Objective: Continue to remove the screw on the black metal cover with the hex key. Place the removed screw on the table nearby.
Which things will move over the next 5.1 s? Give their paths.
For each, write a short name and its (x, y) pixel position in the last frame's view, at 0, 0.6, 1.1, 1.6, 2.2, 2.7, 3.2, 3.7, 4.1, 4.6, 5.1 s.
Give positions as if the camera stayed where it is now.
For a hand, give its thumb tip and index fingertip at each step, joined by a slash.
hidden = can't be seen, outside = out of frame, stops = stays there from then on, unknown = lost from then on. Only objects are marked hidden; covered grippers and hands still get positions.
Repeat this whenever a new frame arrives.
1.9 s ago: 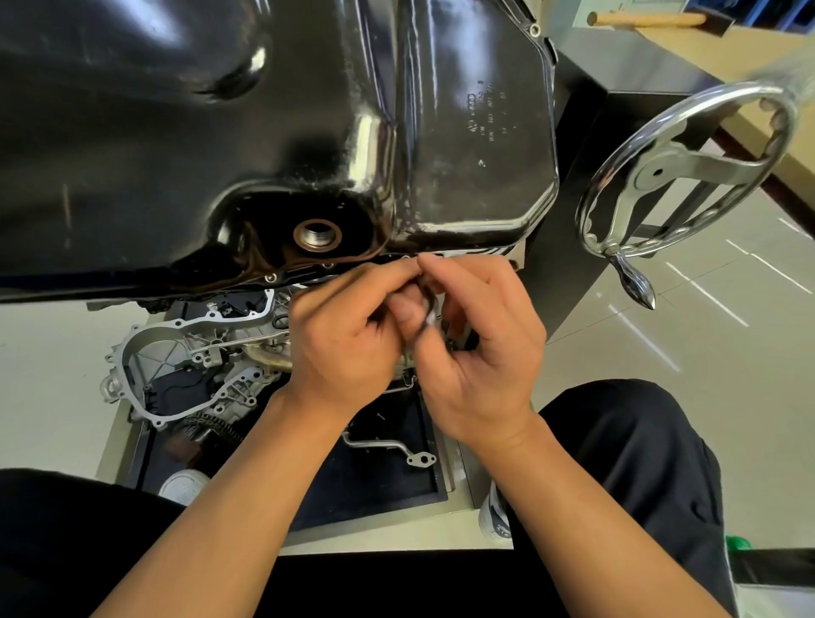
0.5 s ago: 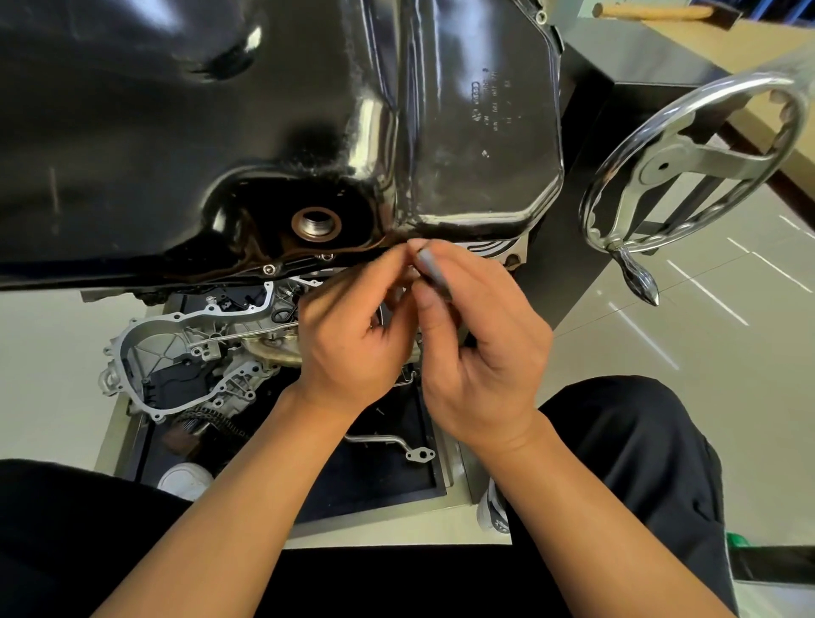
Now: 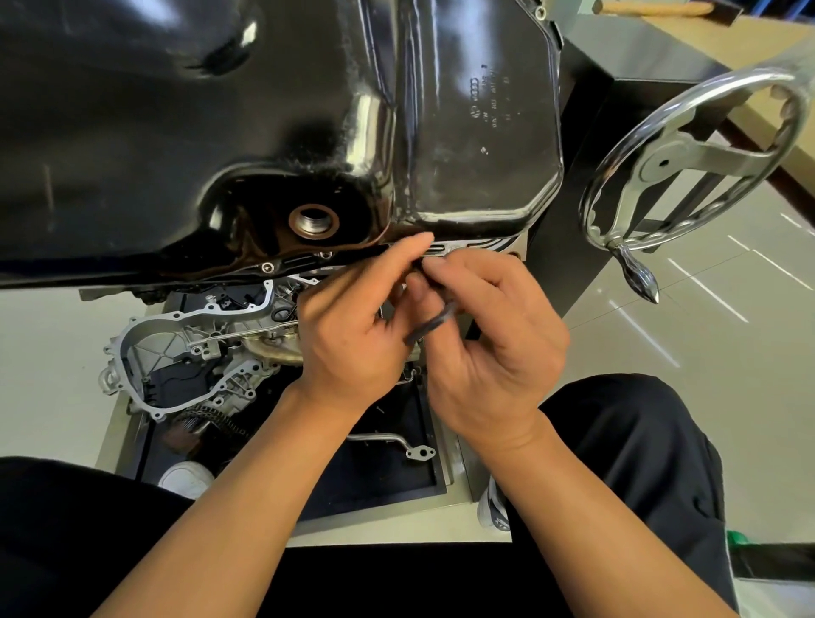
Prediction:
black L-shaped hex key: (439, 315) (441, 305) (427, 302) (465, 269) (476, 265) (457, 272) (438, 260) (496, 236) outside outside outside
small silver socket screw: hidden hidden (407, 251) (410, 252) (408, 254) (404, 250) (402, 253) (405, 257) (586, 279) outside outside
left hand: (403, 253)/(405, 228) (405, 246)/(399, 245) (397, 259)/(394, 248) (404, 249)/(396, 249) (410, 247)/(397, 245) (417, 258)/(397, 268) (408, 259)/(393, 258) (405, 250)/(393, 245) (594, 287)/(606, 276) outside outside
right hand: (427, 282)/(439, 255) (424, 283)/(432, 264) (401, 284)/(428, 250) (445, 265)/(446, 227) (448, 264)/(451, 236) (427, 262)/(446, 235) (440, 261)/(446, 233) (464, 246)/(465, 220) outside outside outside

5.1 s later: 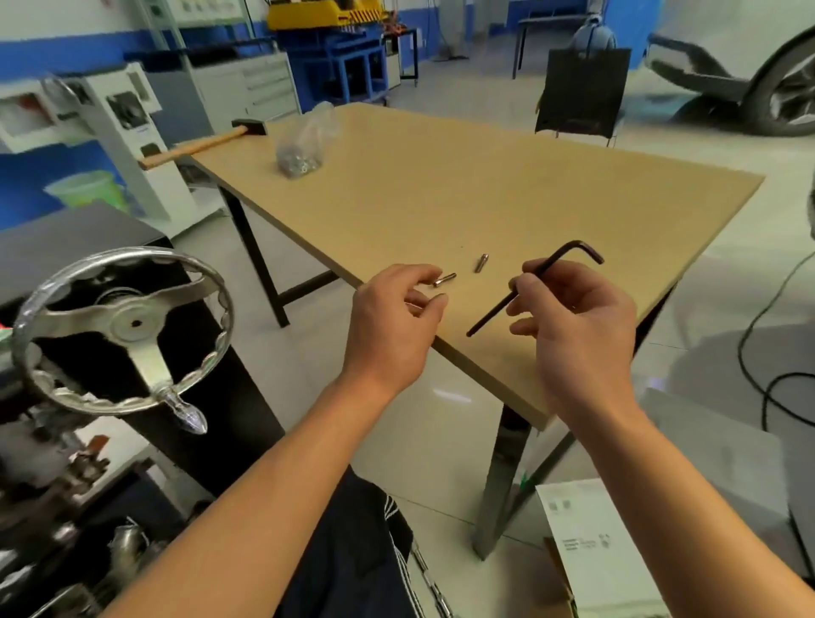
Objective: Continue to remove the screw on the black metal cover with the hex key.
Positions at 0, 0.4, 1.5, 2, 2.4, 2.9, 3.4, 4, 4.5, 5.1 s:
black L-shaped hex key: (528, 280) (108, 449) outside outside outside outside outside outside outside outside
left hand: (442, 294)/(437, 265) (92, 540)/(105, 481) outside outside outside outside outside outside outside outside
right hand: (521, 274)/(517, 264) (96, 470)/(75, 476) outside outside outside outside outside outside outside outside

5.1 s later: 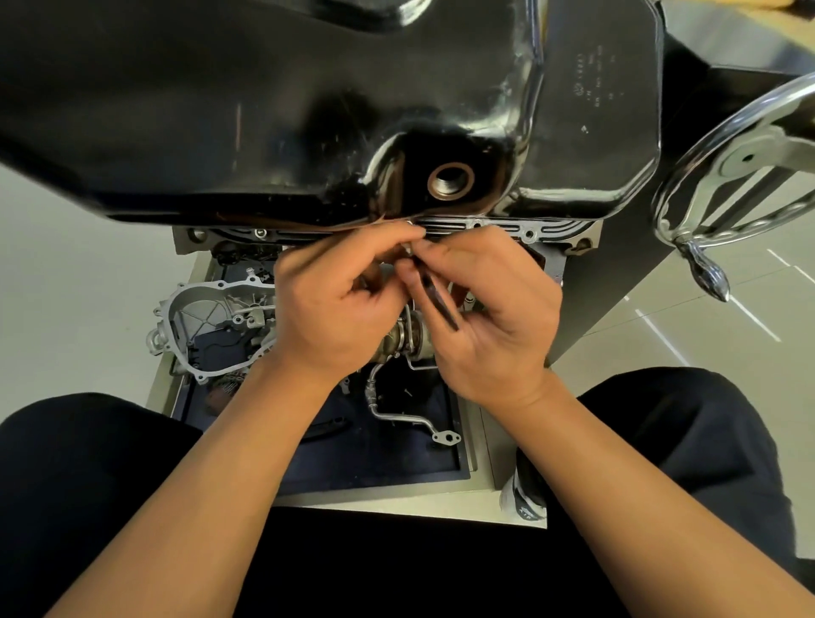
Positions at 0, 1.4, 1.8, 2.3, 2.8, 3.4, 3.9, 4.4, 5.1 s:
black L-shaped hex key: (430, 288) (430, 267) (431, 272) (423, 281) (448, 274) (414, 272) (441, 293) (442, 278) (394, 269)
left hand: (391, 245)/(403, 224) (405, 233)/(406, 234) (395, 237)/(405, 239) (397, 240)/(405, 230) (399, 229)/(409, 224) (395, 230)/(400, 235) (396, 232)/(403, 229) (397, 227)/(413, 212) (402, 222)/(401, 250)
right hand: (414, 266)/(421, 242) (420, 258)/(438, 228) (420, 261)/(426, 222) (415, 266)/(427, 229) (431, 258)/(439, 221) (416, 266)/(433, 244) (423, 262)/(427, 240) (427, 259)/(432, 236) (423, 259)/(431, 226)

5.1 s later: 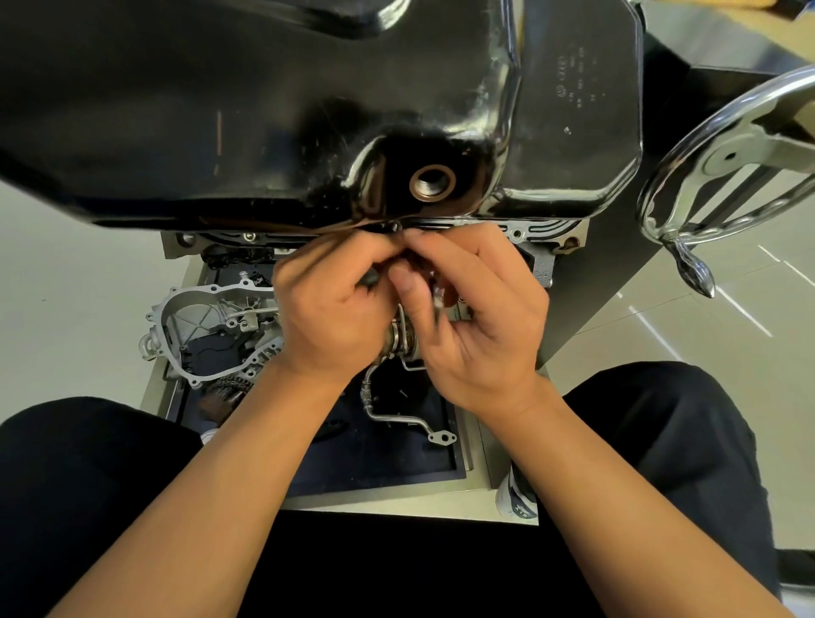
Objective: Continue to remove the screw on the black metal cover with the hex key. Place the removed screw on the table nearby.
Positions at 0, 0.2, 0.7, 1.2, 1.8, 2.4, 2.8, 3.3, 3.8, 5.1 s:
black L-shaped hex key: (382, 270) (453, 301) (486, 269) hidden outside (770, 291) (386, 293) (364, 282) (352, 309) (373, 253)
small silver socket screw: (396, 228) (392, 229) outside outside outside hidden hidden hidden hidden hidden
left hand: (389, 223)/(389, 251) (385, 233)/(390, 243) (401, 246)/(400, 232) outside outside (676, 285)/(701, 275) (341, 255)/(338, 227) (335, 261)/(340, 224) (330, 275)/(335, 252) (331, 245)/(328, 235)
right hand: (411, 260)/(418, 227) (406, 266)/(409, 249) (437, 244)/(431, 239) unknown

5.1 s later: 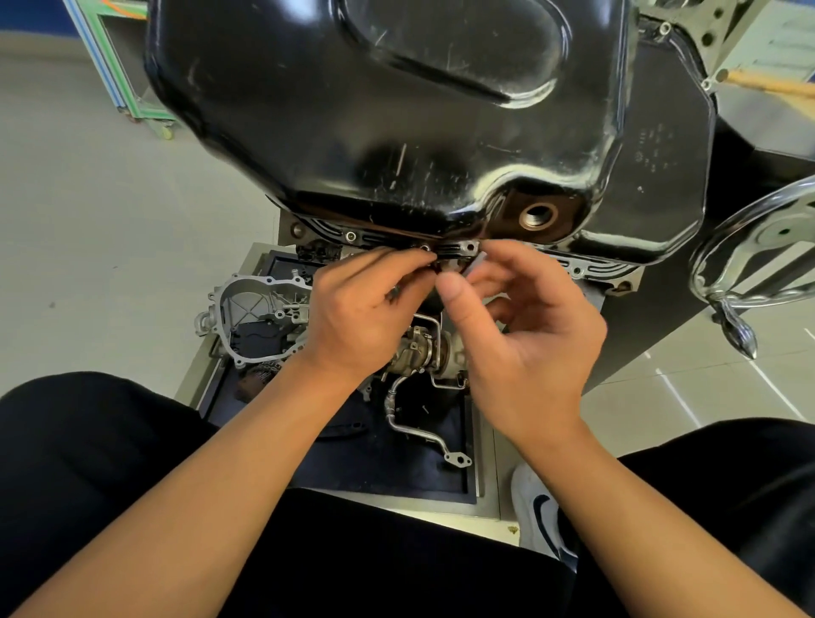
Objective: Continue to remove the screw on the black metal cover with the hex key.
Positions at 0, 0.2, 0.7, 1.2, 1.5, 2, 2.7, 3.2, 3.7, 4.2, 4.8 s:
black L-shaped hex key: (463, 265) (438, 277) (439, 285) (443, 290) (440, 297) (439, 297) (447, 294) (447, 281) (428, 272) (436, 282) (415, 308)
left hand: (424, 254)/(419, 245) (423, 257)/(418, 257) (414, 260)/(423, 251) (412, 261)/(430, 245) (408, 257)/(424, 248) (406, 265)/(424, 256) (407, 266)/(429, 249) (410, 261)/(429, 251) (409, 262)/(425, 265) (405, 267)/(434, 240) (404, 262)/(416, 247)
right hand: (446, 279)/(481, 244) (415, 289)/(437, 274) (425, 286)/(446, 264) (432, 283)/(437, 255) (435, 276)/(440, 261) (430, 280)/(437, 264) (432, 279)/(429, 254) (431, 274)/(429, 247) (431, 276)/(430, 243) (430, 283)/(422, 260) (416, 283)/(417, 261)

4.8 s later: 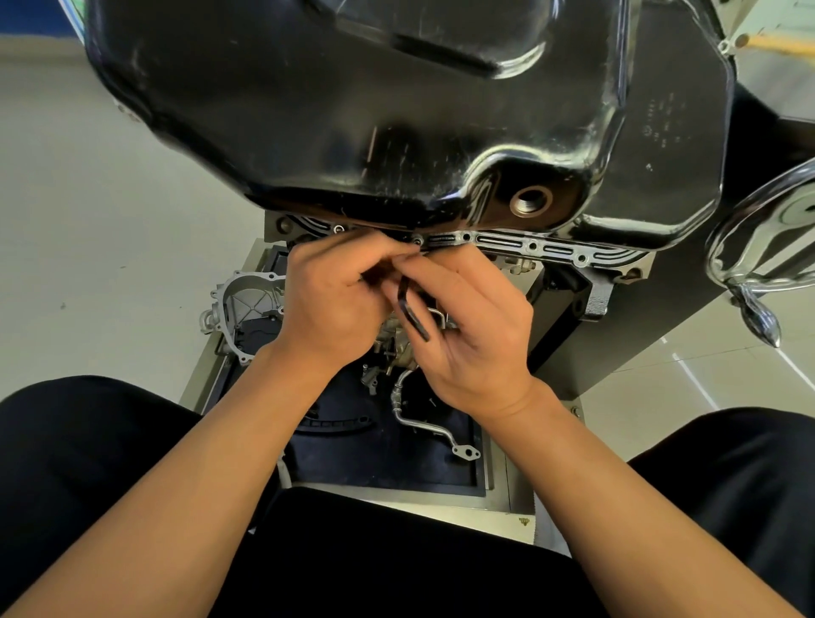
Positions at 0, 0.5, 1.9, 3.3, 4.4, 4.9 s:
black L-shaped hex key: (406, 303) (381, 299) (406, 294) (402, 288) (411, 296) (500, 313)
left hand: (395, 254)/(407, 238) (387, 257)/(407, 239) (389, 252)/(406, 239) (392, 248)/(404, 250) (404, 241)/(416, 223) (496, 283)/(492, 294)
right hand: (406, 276)/(406, 253) (403, 274)/(403, 252) (409, 273)/(406, 255) (408, 276)/(405, 260) (411, 268)/(407, 256) (505, 254)/(508, 237)

